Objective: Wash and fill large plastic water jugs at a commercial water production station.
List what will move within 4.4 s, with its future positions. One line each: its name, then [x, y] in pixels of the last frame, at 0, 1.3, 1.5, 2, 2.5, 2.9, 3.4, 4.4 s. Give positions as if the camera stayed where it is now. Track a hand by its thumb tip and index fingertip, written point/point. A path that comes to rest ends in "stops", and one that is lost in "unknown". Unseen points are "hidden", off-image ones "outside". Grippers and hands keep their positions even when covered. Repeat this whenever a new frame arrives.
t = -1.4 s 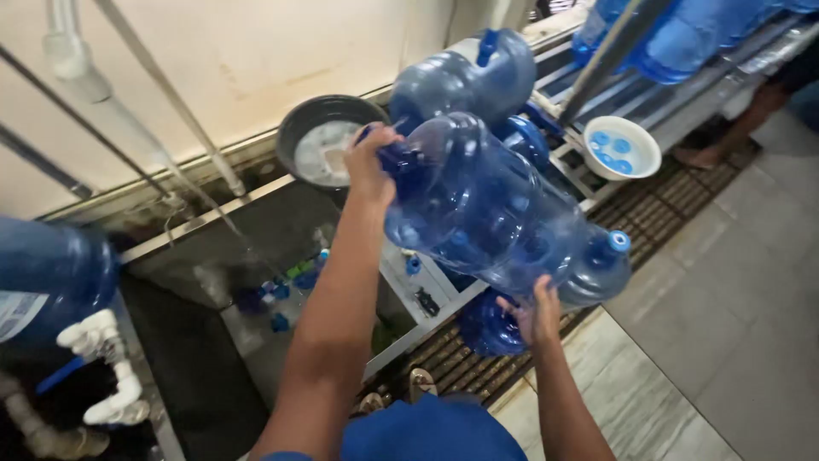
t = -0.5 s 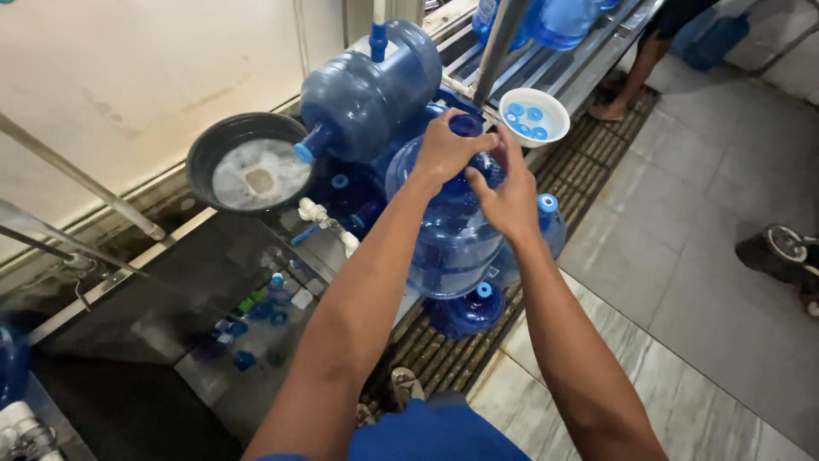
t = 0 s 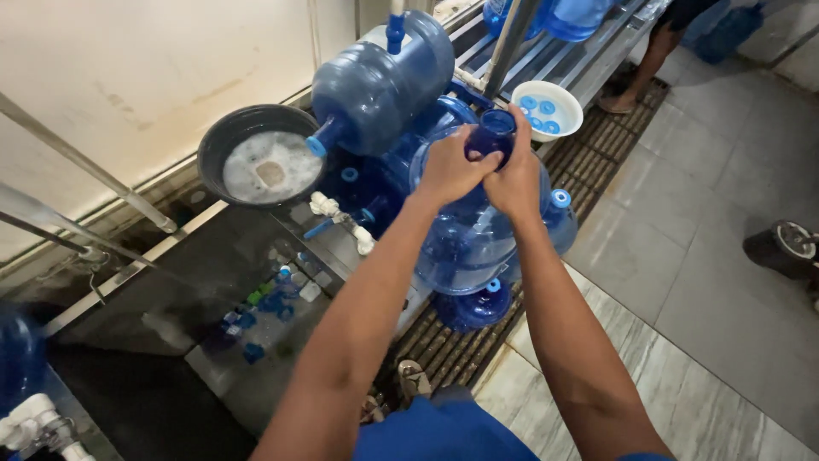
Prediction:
blue plastic water jug: [471, 218] [479, 224] [488, 213] [529, 148] [632, 7] [584, 2] [563, 7] outside
left hand: [501, 156]/[485, 136] [474, 255]/[442, 194] [486, 239]/[445, 171] [537, 156]/[493, 101] [612, 21]/outside [595, 29]/[572, 8] [571, 18]/[553, 4] [519, 15]/[511, 4]
right hand: [480, 152]/[515, 102] [506, 159]/[536, 144] [522, 142]/[544, 122] [585, 63]/[608, 53] outside outside outside outside

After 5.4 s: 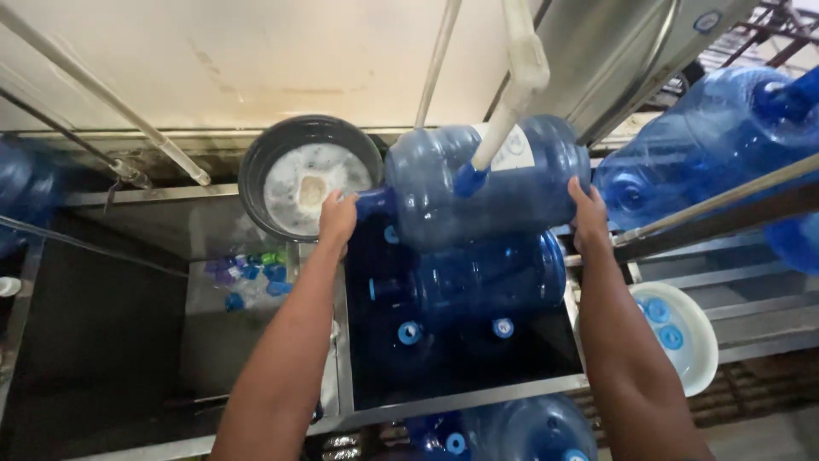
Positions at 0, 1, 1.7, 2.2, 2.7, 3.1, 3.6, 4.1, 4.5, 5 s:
pale blue water jug with white label: [480, 183] [383, 321] [57, 385] [170, 329] [157, 318] [154, 308] [147, 305] [144, 304] [140, 302] [131, 304]
small black-handled scraper: hidden [306, 392] [306, 392] [333, 377] [170, 283] [117, 238] [120, 238] [143, 242] [125, 243] [113, 244]
light blue jug cap: hidden [157, 246] outside [108, 185] [83, 175] [85, 170] [80, 167] [72, 168] [68, 166] [63, 167]
left hand: [354, 191]/[336, 185] [167, 250]/[163, 230] outside [133, 188]/[123, 194] [96, 168]/[107, 185] [90, 166]/[85, 179] [77, 164]/[77, 177] [72, 159]/[66, 176] stops
right hand: [573, 174]/[565, 175] [527, 343]/[541, 340] [316, 359]/[322, 361] [323, 386]/[338, 370] [158, 288]/[177, 268] [103, 233]/[124, 228] [111, 229]/[125, 227] [136, 229]/[148, 230] [113, 231]/[130, 231] [103, 233]/[117, 232]

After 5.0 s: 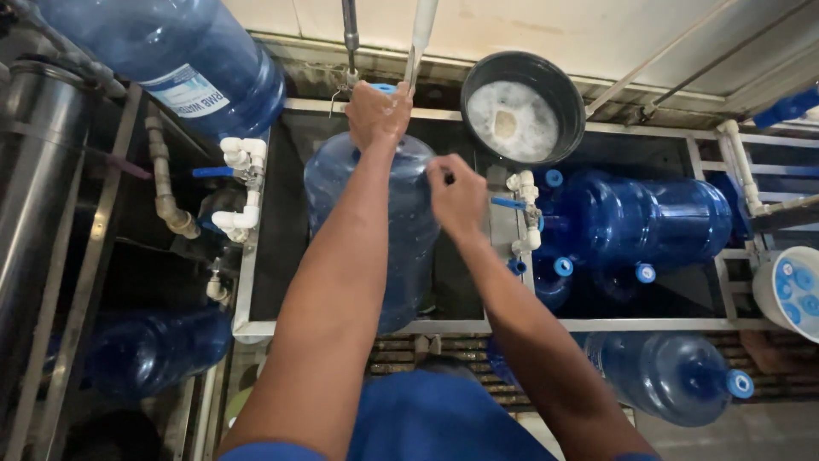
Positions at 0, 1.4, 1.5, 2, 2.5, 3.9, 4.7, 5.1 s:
small black-handled scraper: [447, 175] [450, 182] [451, 194] [466, 178] [469, 181] [472, 184] [454, 204] [450, 209]
right hand: [433, 163]/[437, 163] [446, 174]/[438, 170] [453, 174]/[445, 173] [434, 176]/[460, 164] [440, 181]/[458, 168] [448, 191]/[473, 158] [441, 195]/[444, 185] [436, 197]/[438, 188]

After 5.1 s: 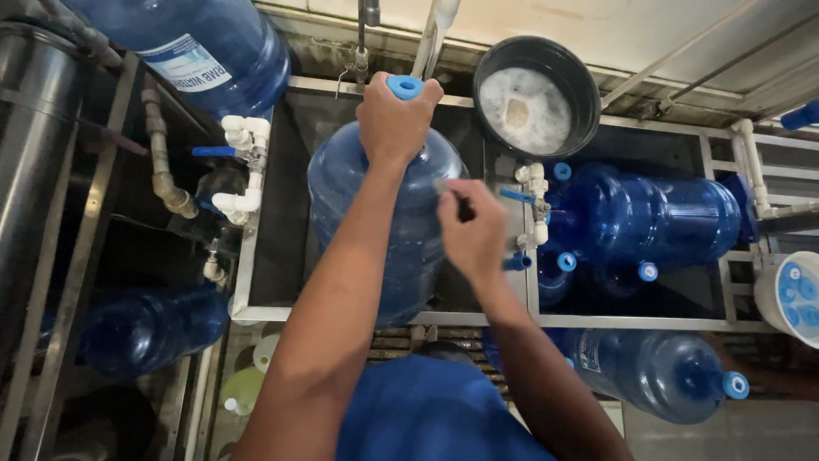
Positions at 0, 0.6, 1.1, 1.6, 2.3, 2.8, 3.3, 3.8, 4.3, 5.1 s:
pale blue water jug with white label: [397, 220] [398, 223] [396, 224] [398, 223] [394, 221] [394, 227] [394, 228] [396, 230] [395, 221] [374, 152]
small black-handled scraper: [461, 205] [463, 205] [464, 200] [471, 204] [451, 183] [441, 193] [451, 187] [484, 204] [509, 287] hidden
light blue jug cap: [404, 87] [408, 86] [408, 85] [410, 85] [402, 73] [398, 78] [398, 81] [398, 83] [400, 77] [318, 71]
left hand: [435, 85]/[408, 95] [439, 86]/[411, 94] [438, 86]/[409, 92] [440, 84]/[409, 91] [429, 76]/[400, 85] [428, 79]/[397, 91] [427, 82]/[397, 92] [426, 82]/[399, 94] [424, 100]/[396, 86] [359, 71]/[337, 65]
right hand: [446, 192]/[448, 183] [450, 189]/[451, 179] [451, 187]/[453, 177] [456, 188]/[458, 181] [440, 168]/[444, 161] [434, 177]/[436, 170] [441, 175]/[443, 169] [470, 191]/[470, 182] [501, 288]/[506, 281] [408, 135]/[444, 93]

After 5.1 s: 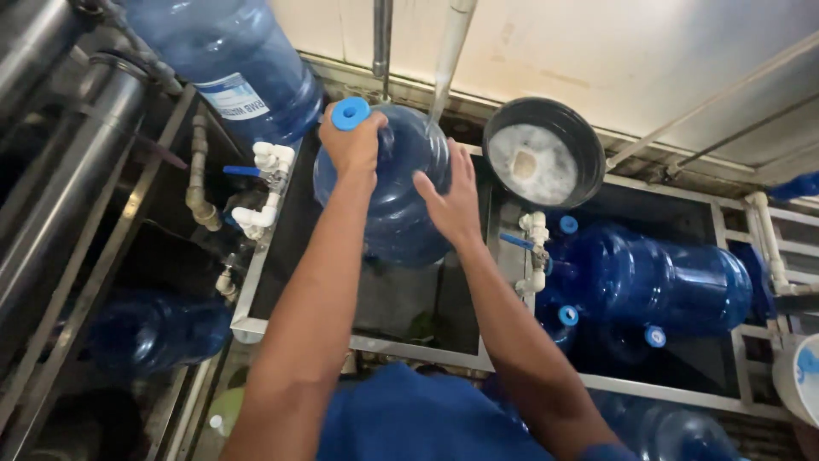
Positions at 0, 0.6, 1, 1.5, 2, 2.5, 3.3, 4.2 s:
pale blue water jug with white label: [390, 186] [376, 170] [382, 168] [379, 175] [377, 176] [381, 177] [367, 172] [405, 242]
light blue jug cap: [349, 114] [327, 101] [333, 95] [323, 89] [328, 84] [326, 83] [292, 89] [423, 108]
left hand: [384, 116]/[366, 110] [358, 96]/[338, 96] [362, 91]/[344, 90] [357, 82]/[339, 85] [359, 84]/[340, 83] [357, 82]/[340, 79] [327, 86]/[309, 82] [440, 121]/[407, 85]
right hand: [422, 173]/[457, 140] [411, 146]/[423, 115] [417, 137]/[432, 108] [404, 108]/[416, 92] [401, 149]/[425, 102] [407, 141]/[425, 102] [400, 126]/[403, 105] [405, 91]/[412, 86]

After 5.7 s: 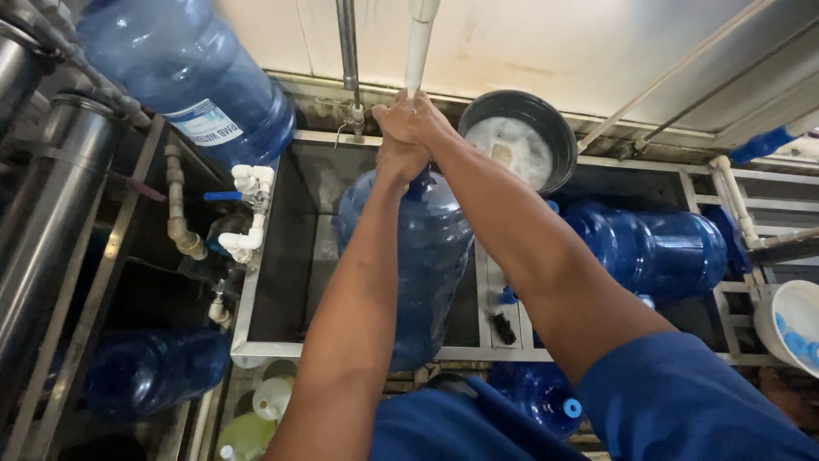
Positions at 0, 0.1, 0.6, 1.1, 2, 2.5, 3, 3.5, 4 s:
pale blue water jug with white label: [412, 262] [411, 264] [395, 266] [397, 290] [393, 273] [396, 295] [383, 245] [385, 225] [380, 203]
light blue jug cap: hidden hidden [499, 168] [635, 294] hidden hidden hidden hidden hidden
left hand: [437, 139]/[412, 121] [436, 136]/[404, 122] [419, 151]/[398, 145] [409, 176]/[391, 162] [388, 178]/[379, 177] [395, 169]/[380, 162] [360, 143]/[348, 138] [368, 166]/[367, 147] [348, 112]/[333, 105]
right hand: [378, 114]/[383, 112] [381, 112]/[392, 108] [528, 131]/[508, 139] [644, 292]/[634, 286] [776, 320]/[766, 315] [521, 214]/[510, 209] [372, 183]/[370, 151] [366, 118]/[367, 118] [375, 122]/[375, 98]

